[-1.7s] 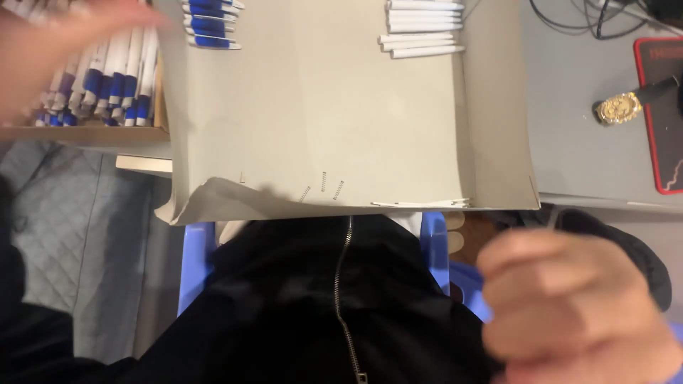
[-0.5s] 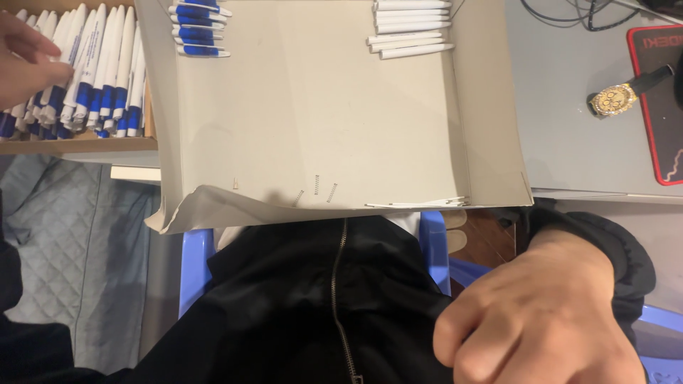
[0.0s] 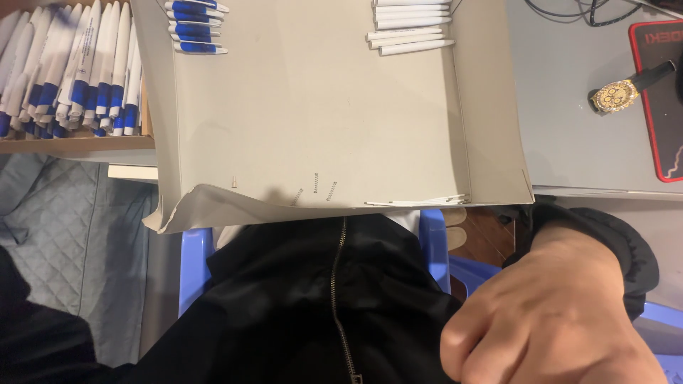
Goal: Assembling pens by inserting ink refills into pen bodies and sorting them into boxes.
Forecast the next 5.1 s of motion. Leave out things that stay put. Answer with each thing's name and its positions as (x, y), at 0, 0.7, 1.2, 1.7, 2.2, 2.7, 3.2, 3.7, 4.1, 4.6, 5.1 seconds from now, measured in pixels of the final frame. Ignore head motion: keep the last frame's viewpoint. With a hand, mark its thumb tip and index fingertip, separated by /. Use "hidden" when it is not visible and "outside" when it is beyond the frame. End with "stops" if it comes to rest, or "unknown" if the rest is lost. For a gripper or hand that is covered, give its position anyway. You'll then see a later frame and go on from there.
white pen barrel: hidden (291, 58) (373, 107) (373, 118) (372, 116) (372, 113) (371, 114) (373, 106) stops
blue pen cap with white clip: hidden (278, 151) (290, 156) (277, 116) (295, 127) (296, 123) (296, 125) (299, 119) (303, 113) stops
right hand: (577, 374)/(543, 325) (407, 100)/(418, 101) (397, 103)/(383, 108) (388, 125)/(383, 137) (403, 117)/(394, 131) (406, 112)/(398, 127) (406, 111)/(398, 126) (411, 103)/(397, 116) (416, 99)/(403, 109) (417, 93)/(433, 135) (417, 86)/(432, 144)

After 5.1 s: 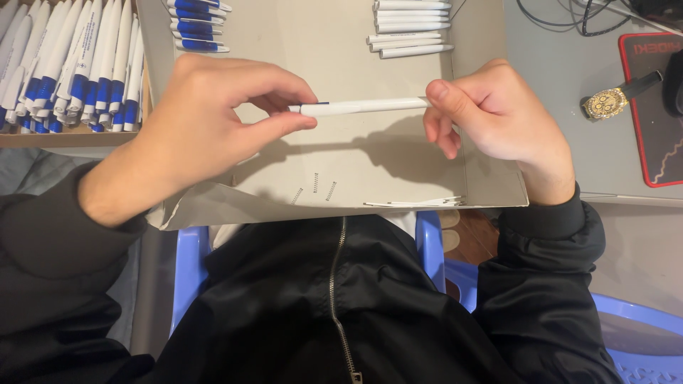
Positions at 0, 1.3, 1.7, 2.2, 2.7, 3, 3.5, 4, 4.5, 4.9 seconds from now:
left hand: (314, 122)/(311, 106) (288, 90)/(298, 96) (292, 89)/(296, 97) (308, 102)/(298, 101) (311, 109)/(313, 107) (300, 128)/(296, 103) (297, 112)/(292, 111) (307, 120)/(310, 83) (303, 108)/(309, 108) (305, 119)/(289, 111)
right hand: (426, 87)/(437, 144) (428, 84)/(443, 131) (424, 88)/(434, 126) (424, 87)/(432, 130) (422, 94)/(419, 120) (420, 91)/(417, 126) (422, 94)/(419, 122) (424, 82)/(428, 123) (419, 95)/(416, 115) (419, 88)/(424, 124)

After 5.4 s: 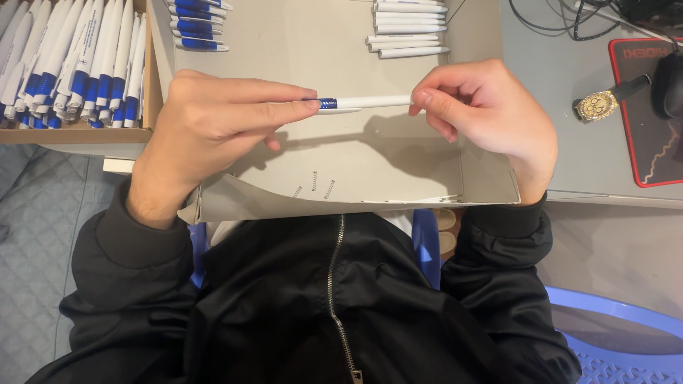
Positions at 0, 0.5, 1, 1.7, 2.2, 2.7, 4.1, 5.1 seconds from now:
left hand: (290, 105)/(310, 109) (281, 99)/(312, 118) (308, 122)/(307, 117) (306, 122)/(304, 118) (301, 116)/(299, 125) (309, 126)/(306, 102) (297, 106)/(316, 90) (292, 108)/(312, 96)

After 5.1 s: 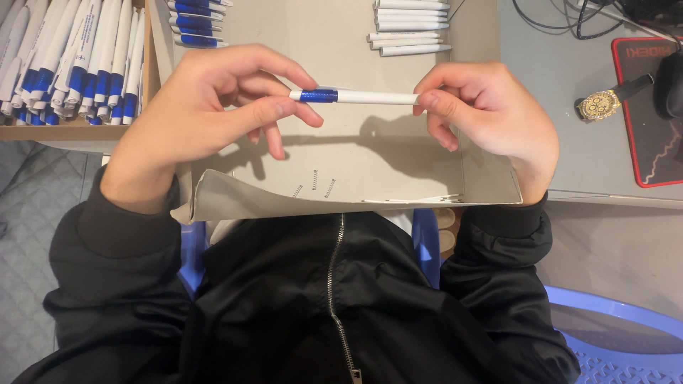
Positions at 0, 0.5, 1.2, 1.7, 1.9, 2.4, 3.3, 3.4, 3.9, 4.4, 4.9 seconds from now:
blue pen cap with white clip: (318, 95) (320, 105) (319, 88) (320, 83) (320, 79) (320, 89) (321, 85) (321, 86) (322, 86) (320, 96) (320, 97)
left hand: (292, 104)/(313, 93) (287, 117)/(323, 102) (296, 93)/(280, 98) (291, 77)/(301, 89) (297, 85)/(294, 89) (304, 100)/(289, 101) (300, 91)/(303, 77) (301, 92)/(302, 78) (300, 84)/(299, 99) (308, 109)/(313, 108) (312, 110)/(322, 97)
right hand: (425, 96)/(422, 117) (426, 98)/(423, 117) (422, 101)/(426, 109) (421, 99)/(425, 110) (422, 98)/(426, 109) (424, 99)/(422, 118) (422, 101)/(418, 118) (420, 103)/(418, 117) (417, 107)/(422, 110) (425, 96)/(418, 116) (425, 97)/(416, 118)

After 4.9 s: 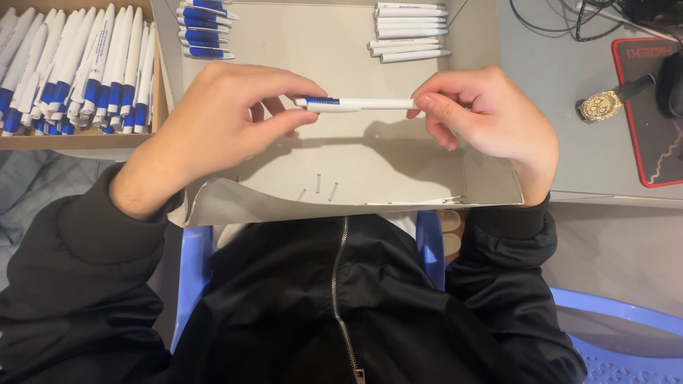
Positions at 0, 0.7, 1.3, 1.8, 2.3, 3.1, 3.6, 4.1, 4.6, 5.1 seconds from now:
white pen barrel: (386, 103) (385, 101) (385, 106) (388, 95) (390, 92) (385, 101) (383, 103) (383, 103) (388, 113) (409, 144)
blue pen cap with white clip: (321, 103) (318, 100) (318, 106) (280, 89) (230, 61) hidden hidden hidden hidden hidden
left hand: (314, 116)/(323, 103) (312, 109)/(316, 110) (314, 116)/(326, 107) (271, 96)/(288, 88) (224, 69)/(236, 56) unknown
right hand: (423, 101)/(416, 121) (420, 102)/(416, 114) (417, 108)/(416, 112) (424, 101)/(421, 105) (424, 100)/(422, 105) (423, 105)/(419, 110) (421, 107)/(419, 116) (419, 106)/(420, 115) (416, 114)/(414, 119) (407, 151)/(392, 142)

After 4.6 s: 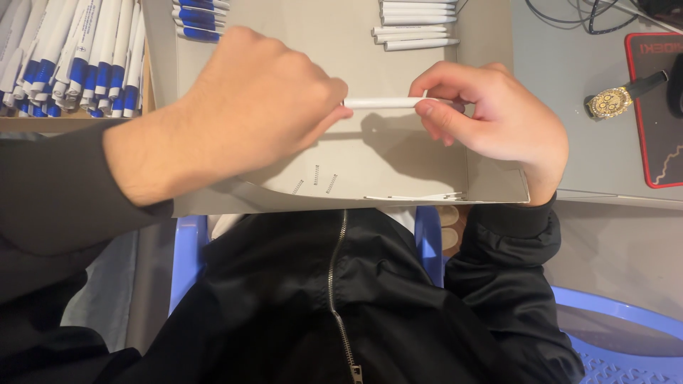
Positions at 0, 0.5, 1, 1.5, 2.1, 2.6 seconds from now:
white pen barrel: (393, 102) (413, 136) (417, 124) (417, 129) (437, 103) (429, 106)
thin white ink refill: hidden hidden (368, 116) (309, 78) (341, 119) (414, 181)
left hand: (347, 111)/(297, 112) (364, 131)/(322, 140) (329, 113)/(285, 119) (215, 47)/(170, 105) (273, 95)/(251, 118) (362, 154)/(352, 166)
right hand: (422, 104)/(420, 110) (411, 143)/(396, 133) (416, 128)/(404, 127) (416, 134)/(410, 133) (427, 107)/(427, 110) (416, 112)/(416, 109)

